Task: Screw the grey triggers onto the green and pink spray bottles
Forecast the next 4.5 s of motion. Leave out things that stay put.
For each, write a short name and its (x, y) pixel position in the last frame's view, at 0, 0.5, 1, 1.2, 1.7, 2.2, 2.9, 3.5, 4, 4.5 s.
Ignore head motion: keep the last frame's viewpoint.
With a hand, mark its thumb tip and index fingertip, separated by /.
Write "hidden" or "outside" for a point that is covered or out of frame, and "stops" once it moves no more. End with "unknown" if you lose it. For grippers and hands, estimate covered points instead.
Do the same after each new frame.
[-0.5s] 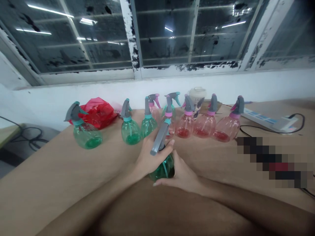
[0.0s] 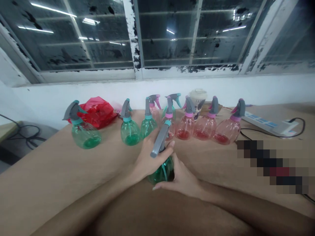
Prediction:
green spray bottle with grey trigger: (162, 168) (162, 168) (163, 168) (163, 167) (163, 167) (164, 167) (164, 167) (164, 168) (137, 174) (103, 141)
left hand: (173, 143)/(172, 138) (172, 144)/(170, 136) (172, 144)/(171, 141) (172, 144)/(171, 135) (173, 145)/(169, 138) (173, 145)/(169, 139) (172, 144)/(170, 141) (176, 145)/(165, 131) (146, 164)/(139, 153) (109, 132)/(99, 131)
right hand: (154, 189)/(159, 149) (155, 191)/(159, 152) (154, 192)/(160, 155) (155, 190)/(161, 152) (155, 190)/(161, 153) (155, 189)/(162, 156) (155, 189)/(160, 151) (156, 187)/(161, 154) (155, 194)/(160, 153) (155, 193)/(158, 160)

